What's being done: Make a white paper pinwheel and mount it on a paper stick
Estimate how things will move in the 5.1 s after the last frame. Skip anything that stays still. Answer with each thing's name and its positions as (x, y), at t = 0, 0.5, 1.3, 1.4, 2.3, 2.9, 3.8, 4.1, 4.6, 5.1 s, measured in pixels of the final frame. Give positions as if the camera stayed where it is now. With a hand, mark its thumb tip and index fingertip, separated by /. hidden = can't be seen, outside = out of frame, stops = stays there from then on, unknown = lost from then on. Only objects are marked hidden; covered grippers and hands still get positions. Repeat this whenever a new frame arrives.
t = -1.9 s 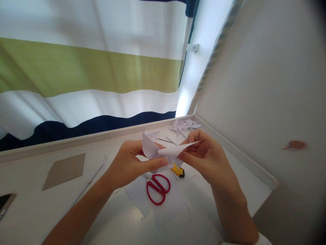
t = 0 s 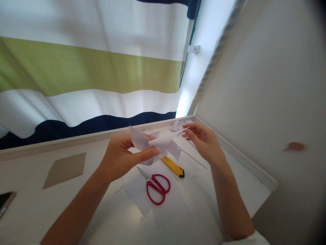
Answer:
white paper pinwheel: (159, 144) (175, 186) (169, 193) (169, 192) (170, 186) (170, 185) (168, 187) (169, 187) (167, 179) (166, 135)
thin rolled paper stick: (190, 155) (191, 156) (203, 164) (203, 163) (204, 162) (205, 161) (209, 159) (210, 159) (216, 166) (204, 147)
left hand: (155, 152)/(157, 142) (167, 195)/(177, 179) (160, 196)/(171, 189) (158, 188)/(168, 183) (158, 194)/(171, 182) (161, 192)/(171, 183) (157, 200)/(168, 185) (158, 199)/(168, 184) (161, 188)/(166, 172) (165, 134)/(163, 136)
right hand: (185, 131)/(182, 129) (171, 143)/(173, 139) (201, 168)/(193, 163) (202, 168)/(194, 163) (204, 168)/(192, 165) (205, 168)/(192, 166) (207, 171)/(192, 168) (205, 170)/(191, 170) (197, 165)/(186, 163) (180, 143)/(178, 141)

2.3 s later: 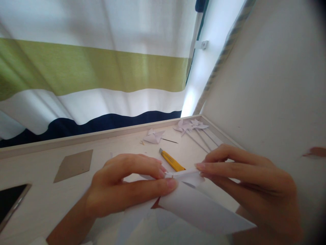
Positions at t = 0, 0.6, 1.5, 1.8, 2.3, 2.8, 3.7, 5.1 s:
white paper pinwheel: (174, 192) (175, 191) (173, 193) (173, 193) (172, 183) (171, 135) (180, 127) (172, 132)
thin rolled paper stick: (214, 168) (215, 168) (220, 165) (220, 165) (228, 174) (211, 149) (197, 141) hidden
left hand: (162, 200)/(176, 188) (165, 198)/(176, 189) (160, 206)/(173, 191) (161, 206)/(172, 190) (165, 193)/(171, 176) (170, 134)/(168, 135) (165, 127)/(165, 127) (94, 144)/(102, 139)
right hand: (213, 174)/(199, 170) (213, 173)/(199, 171) (215, 177)/(199, 174) (213, 176)/(197, 175) (204, 170)/(192, 168) (186, 143)/(184, 142) (184, 138)/(185, 136) (170, 132)/(171, 128)

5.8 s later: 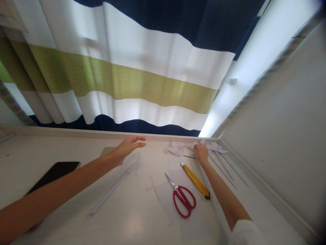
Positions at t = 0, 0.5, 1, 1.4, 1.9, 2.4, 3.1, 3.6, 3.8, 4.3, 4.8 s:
long white paper strip: (116, 186) (116, 186) (116, 186) (118, 182) (103, 204) (103, 228) (127, 225) (149, 226) outside (125, 244) outside
left hand: (147, 143)/(146, 140) (139, 145)/(140, 142) (122, 181)/(118, 178) (118, 184)/(115, 182) (90, 217)/(87, 222) (94, 235)/(92, 244) (117, 237)/outside outside (114, 230)/(127, 213) (147, 190)/(148, 185) (153, 189)/(151, 188)

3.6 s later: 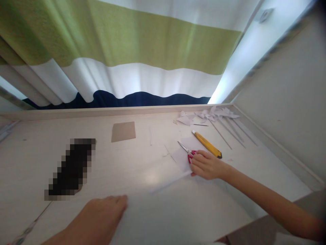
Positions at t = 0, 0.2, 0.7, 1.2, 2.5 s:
long white paper strip: (172, 182) (166, 199) (156, 196) (158, 200) (158, 200)
small curled paper scrap: (166, 155) (166, 155) (166, 155) (169, 155) (177, 164)
left hand: (115, 210)/(125, 211) (143, 187)/(149, 175) (164, 157)/(163, 152) (169, 155)/(166, 155) (177, 165)/(175, 165)
right hand: (189, 178)/(193, 173) (186, 187)/(189, 183) (172, 192)/(166, 178) (179, 167)/(176, 160) (182, 167)/(179, 168)

